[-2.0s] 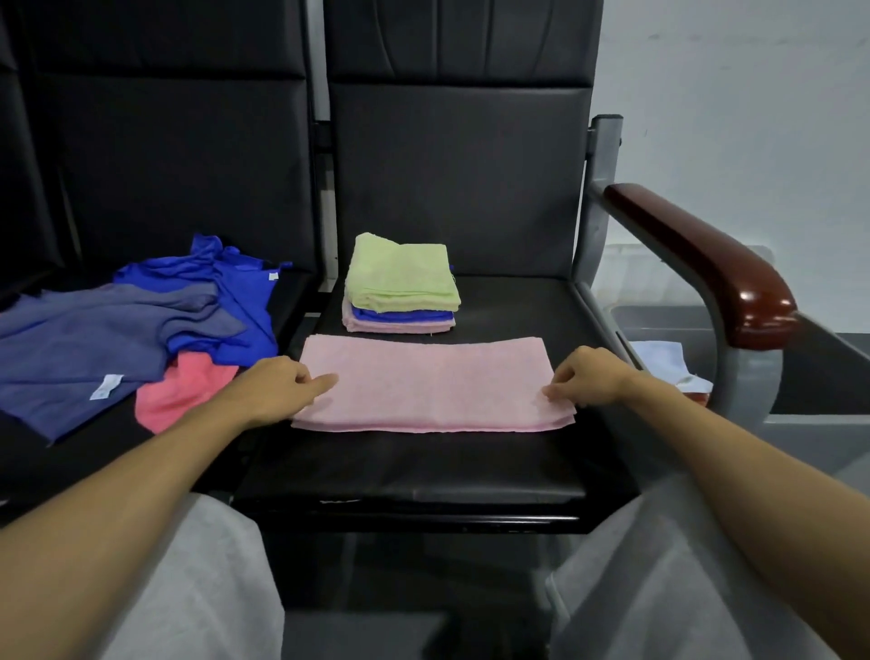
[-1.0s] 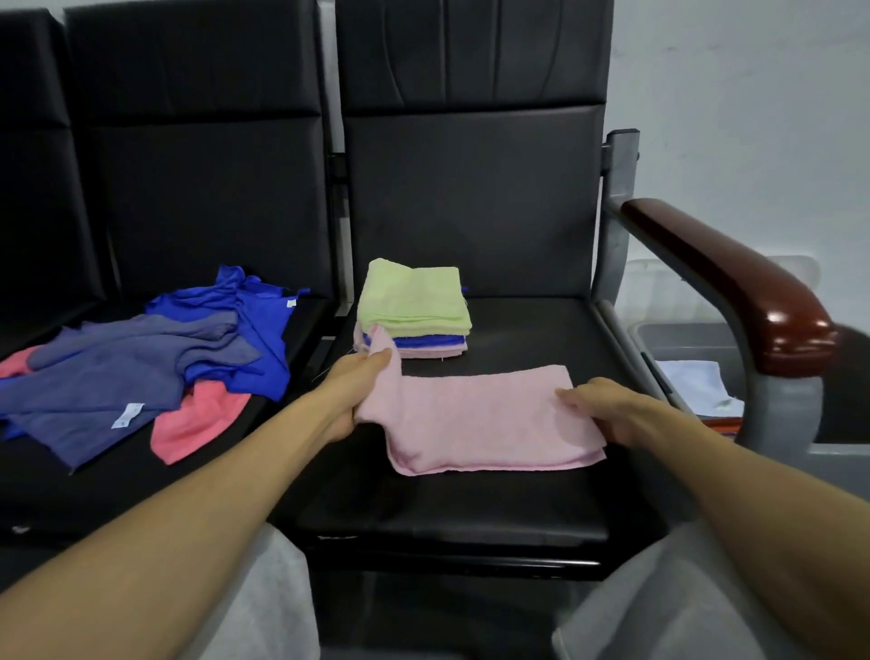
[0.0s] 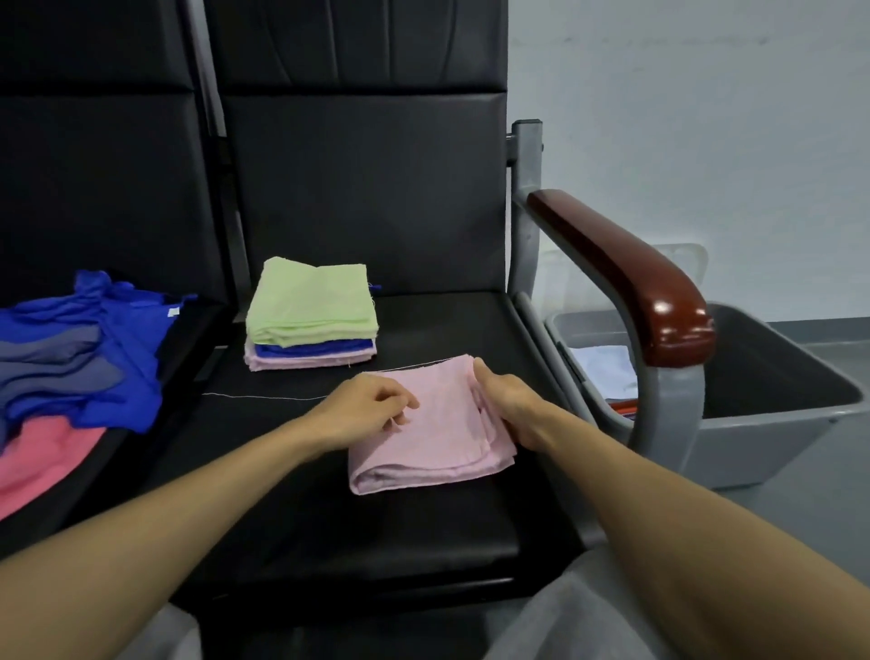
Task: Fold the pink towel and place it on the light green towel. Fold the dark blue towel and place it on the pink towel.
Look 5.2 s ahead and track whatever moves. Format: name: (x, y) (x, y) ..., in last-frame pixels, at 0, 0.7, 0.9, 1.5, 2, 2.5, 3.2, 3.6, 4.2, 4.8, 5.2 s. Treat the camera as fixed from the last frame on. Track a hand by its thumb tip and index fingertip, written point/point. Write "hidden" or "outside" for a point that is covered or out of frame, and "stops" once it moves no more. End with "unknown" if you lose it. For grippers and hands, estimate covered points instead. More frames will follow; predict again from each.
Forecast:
pink towel: (435, 426) (357, 396) (305, 359) (322, 308) (324, 288) (305, 283) (312, 285) stops
smooth dark blue towel: (48, 381) (48, 381) (48, 381) (48, 381) (48, 381) (48, 381) (48, 381) outside outside (79, 518) (231, 508)
left hand: (404, 393)/(420, 406) (289, 377)/(309, 374) (271, 359)/(286, 375) (257, 292)/(255, 289) (277, 276)/(266, 277) (247, 309)/(245, 292) outside outside outside (227, 378)/(240, 303) (304, 407)/(339, 381)
right hand: (471, 356)/(467, 396) (350, 310)/(363, 337) (318, 266)/(312, 309) (359, 275)/(350, 267) (355, 272)/(353, 274) (338, 301)/(333, 270) (59, 409)/(58, 399) outside outside (243, 343)/(231, 320) (334, 357)/(333, 334)

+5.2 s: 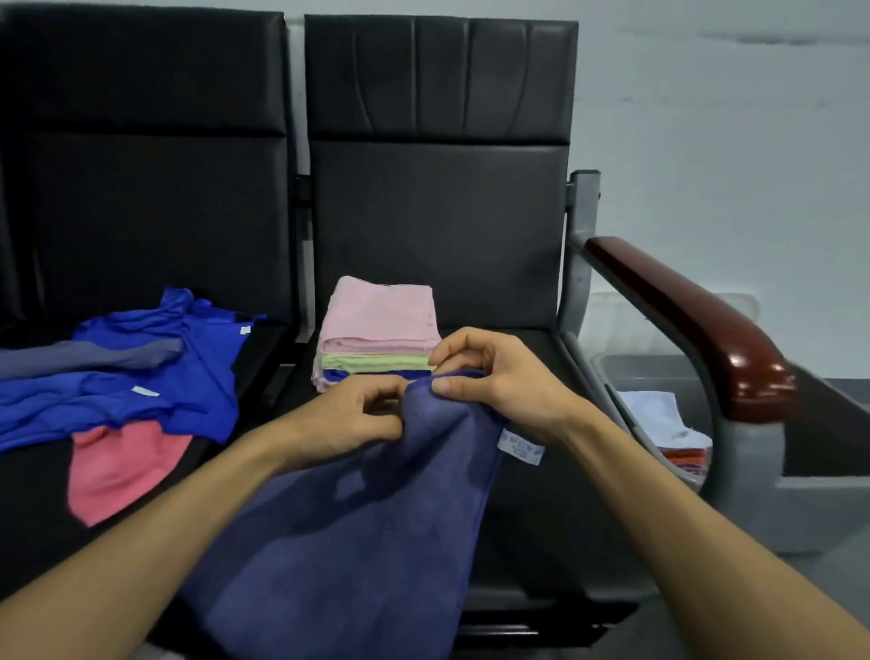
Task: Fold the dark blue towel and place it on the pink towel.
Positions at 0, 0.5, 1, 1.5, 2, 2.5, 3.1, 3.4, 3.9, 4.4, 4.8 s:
smooth dark blue towel: (367, 524) (374, 544) (360, 548) (400, 526) (420, 504) (403, 313) (401, 534) (408, 507) (412, 495) stops
left hand: (395, 432)/(423, 410) (395, 447)/(398, 432) (370, 450)/(328, 446) (348, 424)/(345, 413) (313, 378)/(302, 386) (256, 211)/(259, 206) (273, 496)/(276, 507) (294, 442)/(295, 447) (312, 435)/(314, 435) (299, 465)/(252, 481) (310, 443)/(294, 453)
right hand: (430, 388)/(431, 367) (448, 419)/(458, 416) (478, 407)/(472, 410) (525, 387)/(513, 390) (535, 356)/(527, 362) (564, 234)/(553, 232) (523, 475)/(516, 482) (513, 444)/(516, 454) (504, 445)/(506, 446) (507, 459)/(536, 473) (504, 486)/(515, 493)

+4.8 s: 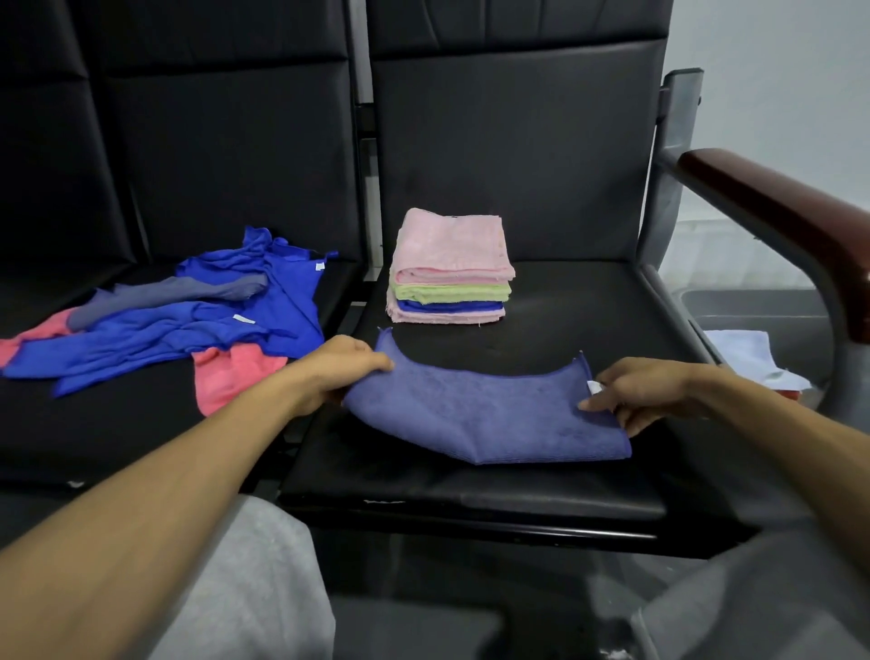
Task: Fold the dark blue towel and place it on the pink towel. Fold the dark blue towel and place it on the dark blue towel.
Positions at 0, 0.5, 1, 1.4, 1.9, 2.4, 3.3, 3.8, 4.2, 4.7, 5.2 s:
smooth dark blue towel: (487, 412) (526, 407) (549, 419) (533, 412) (469, 335) (459, 285) (453, 236) stops
fluffy dark blue towel: (166, 294) (166, 294) (166, 294) (166, 294) (166, 294) (166, 294) (166, 294) (166, 294) (166, 294) (174, 292) (321, 303)
left hand: (392, 364)/(379, 372) (547, 334)/(536, 342) (554, 365)/(565, 372) (488, 397)/(502, 404) (431, 316)/(431, 331) (432, 284)/(430, 280) (413, 247)/(407, 224) (249, 323)/(250, 306) (140, 344)/(147, 327) (157, 322)/(169, 306) (287, 297)/(286, 260)
right hand: (579, 409)/(590, 416) (592, 406)/(575, 408) (601, 399)/(581, 409) (531, 380)/(567, 391) (479, 281)/(507, 306) (483, 281)/(493, 279) (500, 243)/(503, 222) (335, 294)/(320, 290) (243, 316)/(238, 304) (243, 314)/(240, 321) (294, 270)/(271, 266)

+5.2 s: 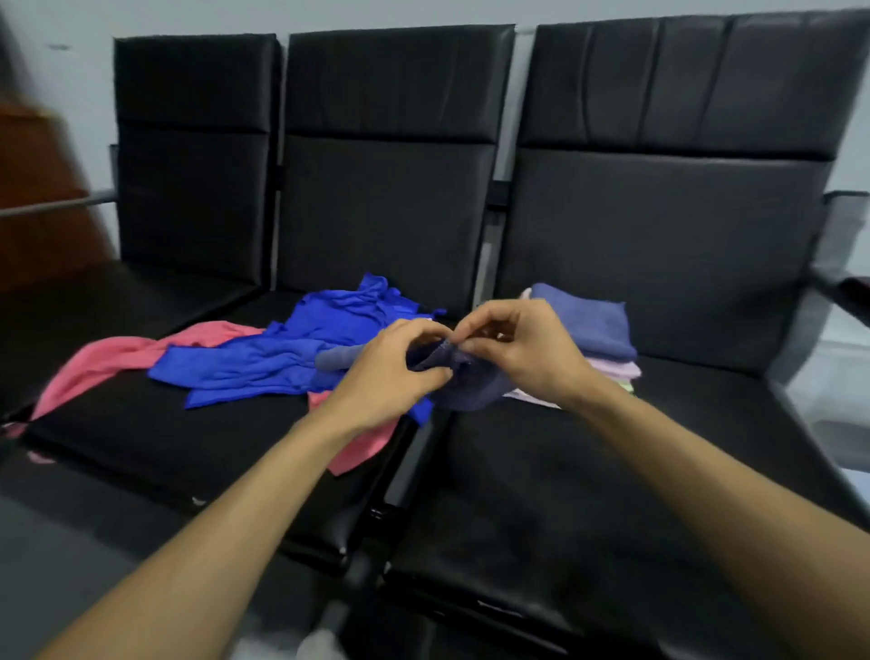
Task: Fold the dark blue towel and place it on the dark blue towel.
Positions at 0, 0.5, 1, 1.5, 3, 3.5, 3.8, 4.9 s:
fluffy dark blue towel: (462, 377) (598, 445) (654, 503) (611, 461) (644, 557) (610, 524) (606, 519) (616, 519)
left hand: (450, 373)/(462, 340) (619, 445)/(599, 428) (625, 456)/(610, 459) (523, 390)/(523, 401) (523, 446)/(517, 458) (524, 432)/(516, 435) (514, 434)/(508, 433) (571, 410)/(562, 416)
right hand: (465, 350)/(455, 347) (624, 410)/(614, 416) (734, 498)/(777, 502) (766, 441)/(769, 452) (795, 556)/(784, 568) (726, 512)/(722, 517) (721, 506)/(714, 507) (716, 552)/(701, 557)

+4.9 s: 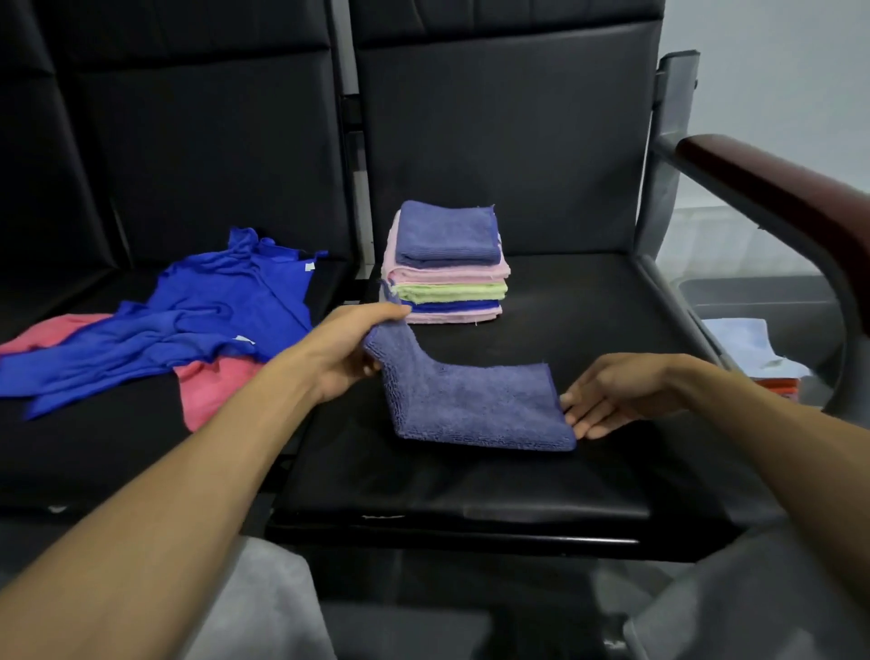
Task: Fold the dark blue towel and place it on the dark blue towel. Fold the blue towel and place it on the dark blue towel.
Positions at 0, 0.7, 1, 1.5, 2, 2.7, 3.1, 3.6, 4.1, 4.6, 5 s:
fluffy dark blue towel: (469, 401) (506, 414) (499, 402) (482, 338) (474, 304) (450, 225) stops
bright blue towel: (245, 290) (245, 290) (245, 290) (245, 290) (245, 290) (245, 290) (245, 290) (245, 290) (246, 295) (253, 295) (248, 270)
left hand: (415, 313)/(410, 321) (562, 371)/(551, 400) (470, 364)/(471, 376) (448, 332)/(447, 367) (451, 319)/(444, 299) (430, 228)/(416, 213) (397, 236)/(382, 218) (246, 371)/(261, 361) (186, 372)/(203, 363) (212, 338)/(228, 332) (201, 328)/(217, 317)
right hand: (569, 405)/(559, 414) (564, 383)/(559, 414) (524, 382)/(553, 408) (499, 303)/(513, 306) (501, 296)/(506, 289) (479, 237)/(484, 233) (495, 237)/(504, 215) (341, 313)/(344, 307) (296, 311)/(302, 322) (303, 330)/(300, 331) (277, 229)/(277, 216)

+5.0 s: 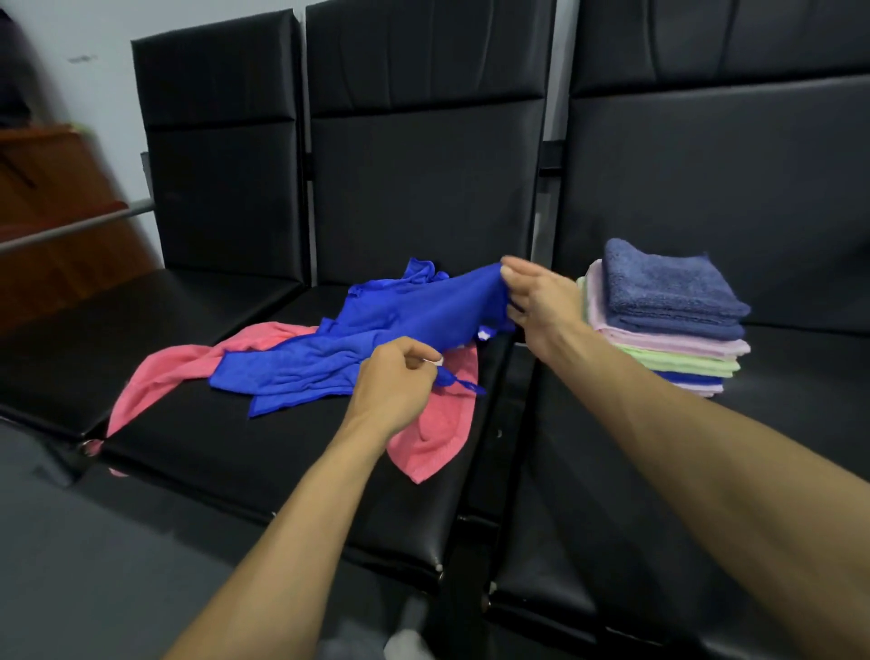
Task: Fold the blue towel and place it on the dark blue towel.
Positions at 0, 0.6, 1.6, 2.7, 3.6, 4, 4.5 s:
bright blue towel: (442, 306) (577, 345) (746, 484) (732, 483) (753, 262) (798, 438) (783, 568)
left hand: (426, 366)/(443, 358) (497, 310)/(516, 293) (831, 437)/(796, 456) (642, 411)/(629, 411) (595, 136)/(611, 119) (625, 312)/(637, 319) (624, 434)/(627, 442)
right hand: (498, 274)/(499, 261) (634, 210)/(645, 187) outside outside outside outside outside

